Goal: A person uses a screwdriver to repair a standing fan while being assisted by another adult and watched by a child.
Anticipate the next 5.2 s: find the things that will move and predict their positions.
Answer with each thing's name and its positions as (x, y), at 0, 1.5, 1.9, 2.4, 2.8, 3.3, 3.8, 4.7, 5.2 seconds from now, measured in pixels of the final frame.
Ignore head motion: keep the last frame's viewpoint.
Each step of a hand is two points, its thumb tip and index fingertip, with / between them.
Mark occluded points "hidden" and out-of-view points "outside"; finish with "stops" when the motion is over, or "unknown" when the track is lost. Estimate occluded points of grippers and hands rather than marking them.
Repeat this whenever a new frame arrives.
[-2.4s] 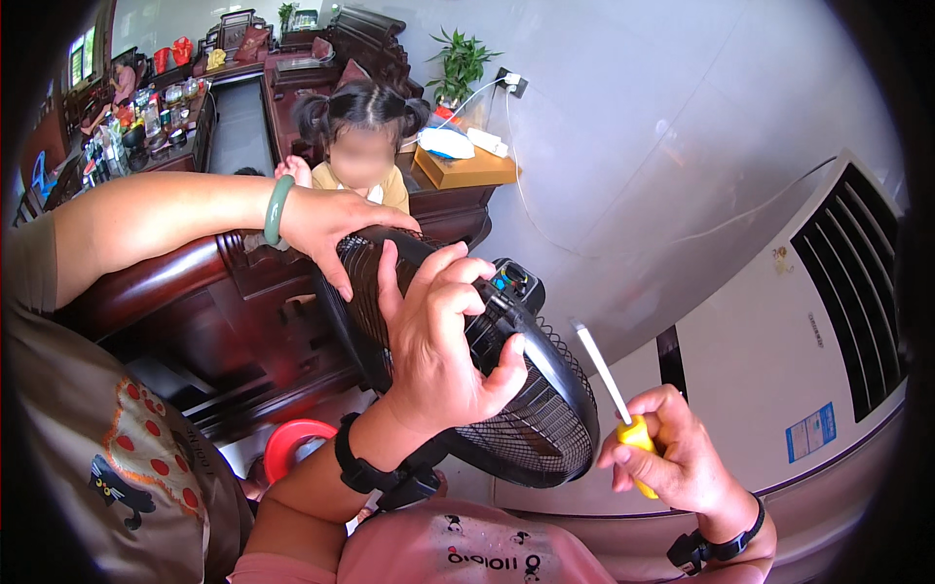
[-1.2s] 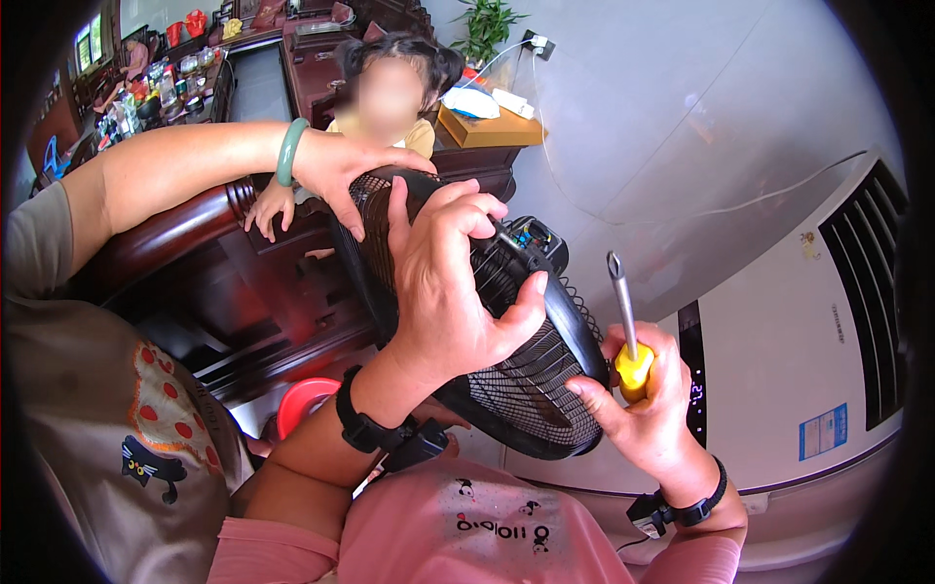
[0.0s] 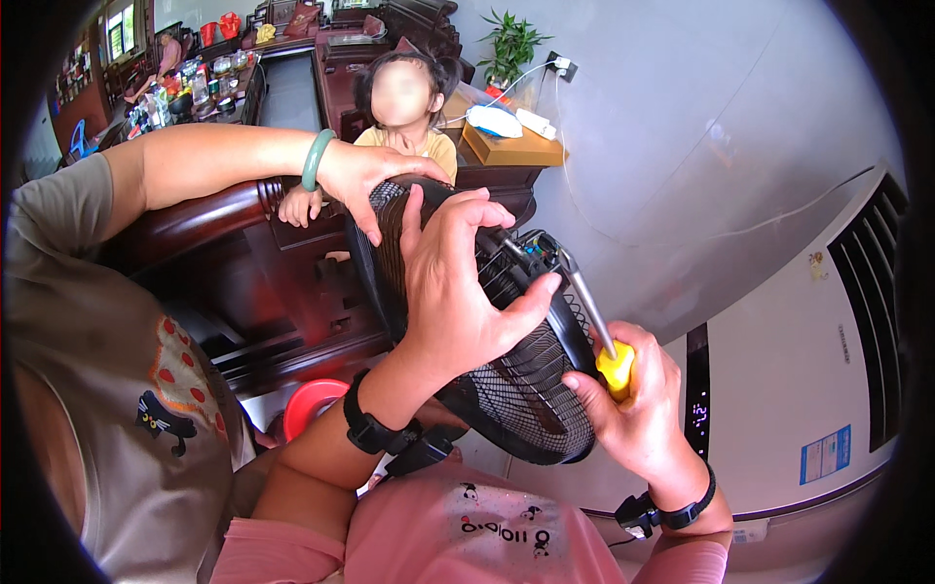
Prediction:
yellow-handled screwdriver: (612, 355) (594, 430) (580, 415) (673, 360) (611, 363) (618, 355) (600, 356) (639, 357) (639, 364)
left hand: (550, 282)/(502, 215) (548, 278)/(507, 210) (531, 276)/(500, 219) (528, 270)/(501, 215) (531, 272)/(499, 214) (546, 309)/(504, 198) (542, 301)/(505, 197) stops
right hand: (566, 376)/(598, 336) (568, 377)/(579, 378) (551, 391)/(569, 372) (675, 393)/(688, 341) (565, 412)/(591, 367) (568, 406)/(596, 359) (566, 402)/(587, 357) (661, 404)/(670, 360) (663, 415)/(668, 379)

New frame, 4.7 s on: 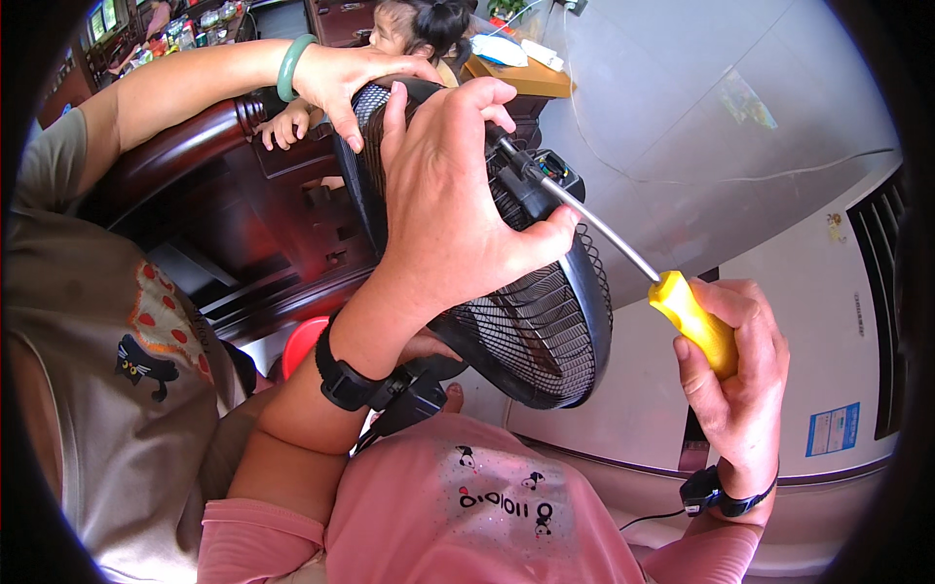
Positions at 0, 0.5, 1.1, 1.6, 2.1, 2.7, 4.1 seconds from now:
yellow-handled screwdriver: (662, 285) (662, 292) (655, 288) (652, 290) (664, 317) (640, 315) (660, 293)
left hand: (552, 208)/(511, 94) (553, 208)/(514, 95) (553, 202)/(512, 92) (560, 203)/(523, 99) (558, 195)/(518, 101) (551, 212)/(505, 118) (567, 236)/(501, 89)
right hand: (684, 343)/(698, 290) (686, 356)/(698, 311) (675, 358)/(699, 300) (659, 338)/(680, 290) (677, 371)/(693, 306) (588, 352)/(619, 319) (676, 346)/(697, 313)

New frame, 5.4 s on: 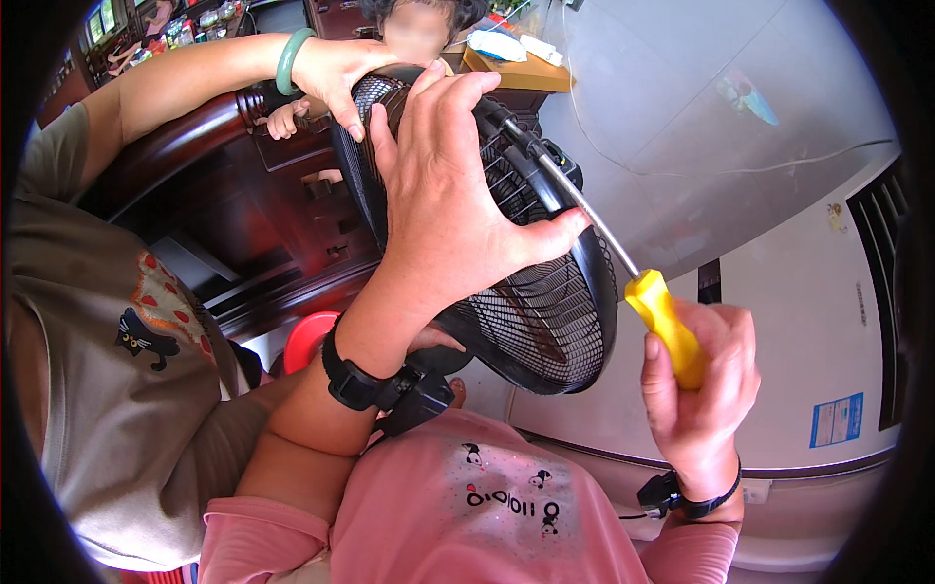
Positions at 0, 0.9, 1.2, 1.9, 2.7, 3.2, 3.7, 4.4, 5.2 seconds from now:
yellow-handled screwdriver: (641, 282) (646, 271) (662, 253) (650, 258) (667, 257) (653, 257) (643, 265) (648, 262) (636, 274)
right hand: (652, 334)/(682, 300) (662, 351)/(669, 286) (679, 318)/(690, 261) (667, 326)/(690, 276) (678, 321)/(694, 270) (661, 332)/(696, 278) (697, 342)/(677, 285) (700, 296)/(673, 282) (647, 339)/(676, 288)

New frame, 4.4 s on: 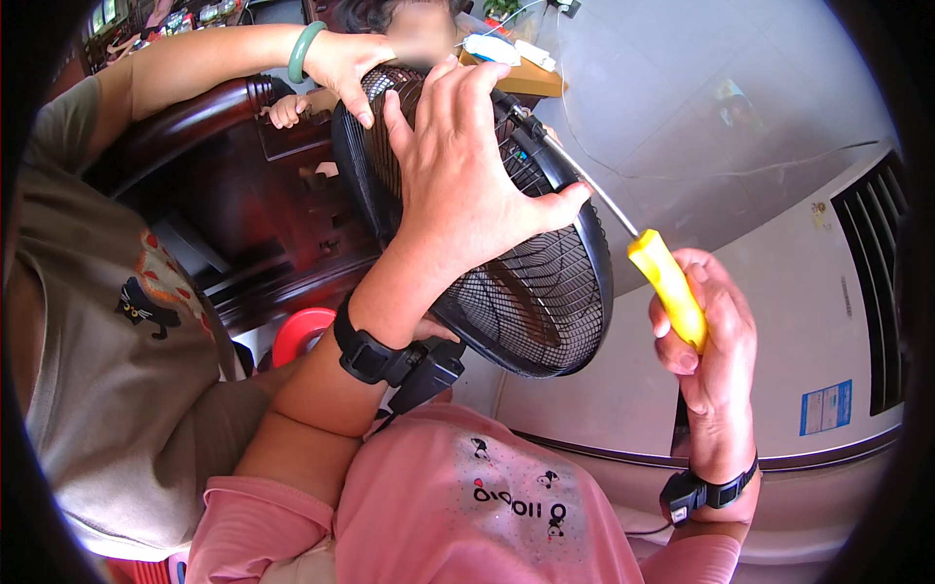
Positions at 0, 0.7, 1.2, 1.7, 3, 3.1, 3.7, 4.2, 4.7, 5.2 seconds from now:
yellow-handled screwdriver: (641, 242) (630, 253) (638, 251) (647, 258) (668, 270) (667, 272) (665, 264) (662, 285) (657, 278) (659, 275)
left hand: (558, 187)/(499, 63) (563, 189)/(505, 62) (564, 194)/(505, 65) (572, 195)/(516, 70) (579, 212)/(527, 109) (580, 213)/(526, 110) (582, 215)/(525, 110) (585, 222)/(525, 108) (580, 223)/(521, 113) (582, 221)/(517, 114)
right hand: (690, 271)/(664, 262) (642, 315)/(667, 264) (658, 342)/(662, 272) (662, 314)/(681, 272) (688, 322)/(706, 284) (683, 329)/(706, 288) (691, 308)/(696, 277) (665, 345)/(702, 291) (693, 305)/(672, 283) (674, 317)/(689, 281)

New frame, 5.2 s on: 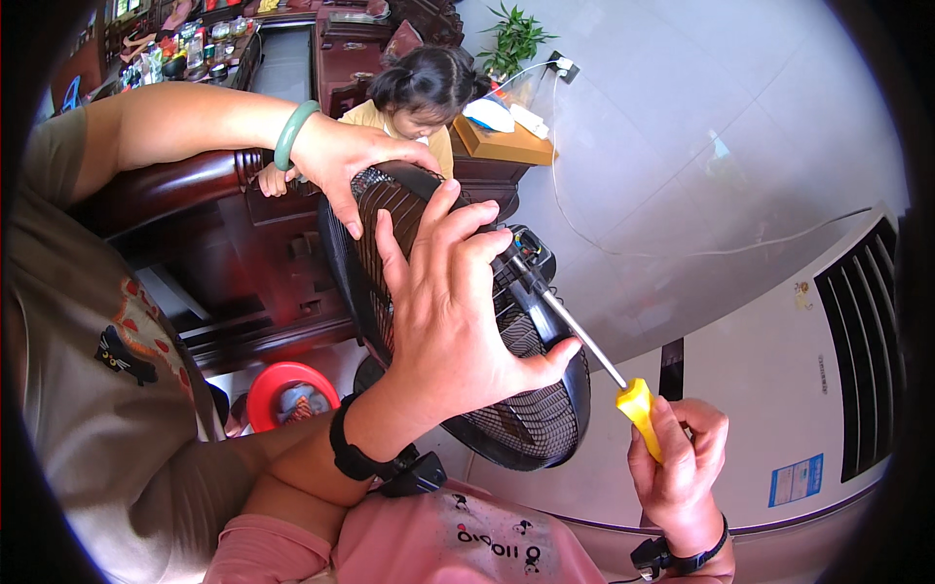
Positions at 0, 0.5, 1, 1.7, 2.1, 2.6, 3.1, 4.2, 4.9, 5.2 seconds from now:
yellow-handled screwdriver: (628, 391) (618, 397) (621, 384) (630, 369) (629, 382) (627, 375) (632, 379) (637, 387) (626, 372) (645, 359)
left hand: (558, 339)/(504, 237) (553, 337)/(506, 236) (555, 333)/(506, 231) (553, 328)/(509, 230) (556, 326)/(510, 224) (552, 326)/(516, 226) (551, 321)/(518, 221) (552, 327)/(518, 228) (543, 322)/(515, 222) (547, 322)/(518, 219)
right hand: (641, 426)/(656, 403) (620, 472)/(639, 392) (635, 427)/(648, 390) (635, 430)/(647, 389) (648, 418)/(652, 395) (631, 433)/(651, 389) (641, 422)/(662, 369) (651, 427)/(667, 401) (630, 425)/(645, 382) (664, 400)/(676, 358)

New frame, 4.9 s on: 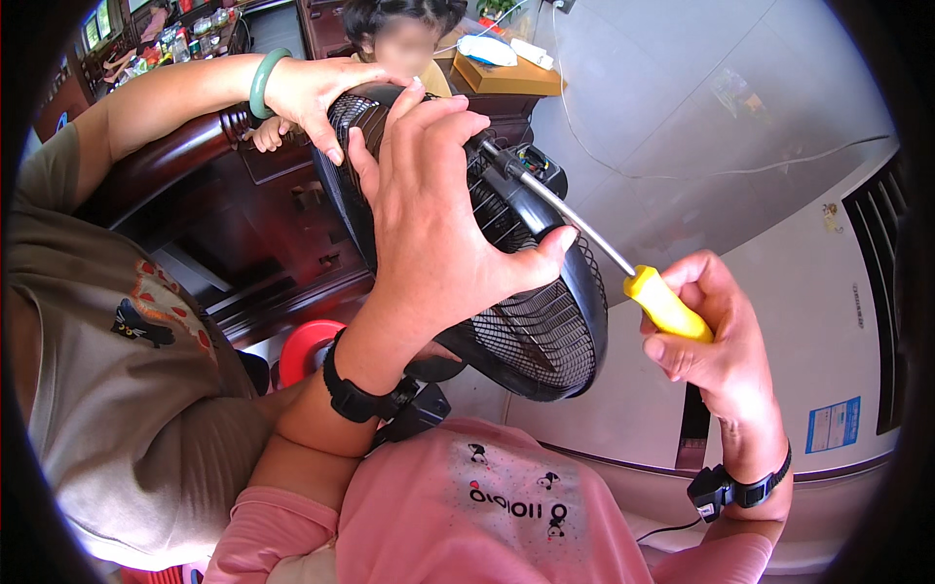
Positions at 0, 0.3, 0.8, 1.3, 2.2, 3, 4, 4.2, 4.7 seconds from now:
yellow-handled screwdriver: (637, 277) (657, 262) (640, 273) (635, 272) (633, 270) (620, 283) (624, 272) (621, 279) (630, 259)
left hand: (540, 227)/(484, 116) (544, 226)/(484, 112) (528, 216)/(473, 108) (536, 216)/(474, 114) (537, 221)/(479, 115) (525, 214)/(477, 112) (523, 208)/(470, 111) (522, 210)/(475, 116) (519, 208)/(465, 112)
right hand: (646, 339)/(661, 289) (686, 312)/(691, 258) (664, 296)/(655, 263) (650, 336)/(659, 281) (645, 326)/(657, 273) (648, 312)/(633, 287) (642, 320)/(659, 278) (646, 315)/(633, 292) (658, 314)/(657, 266)

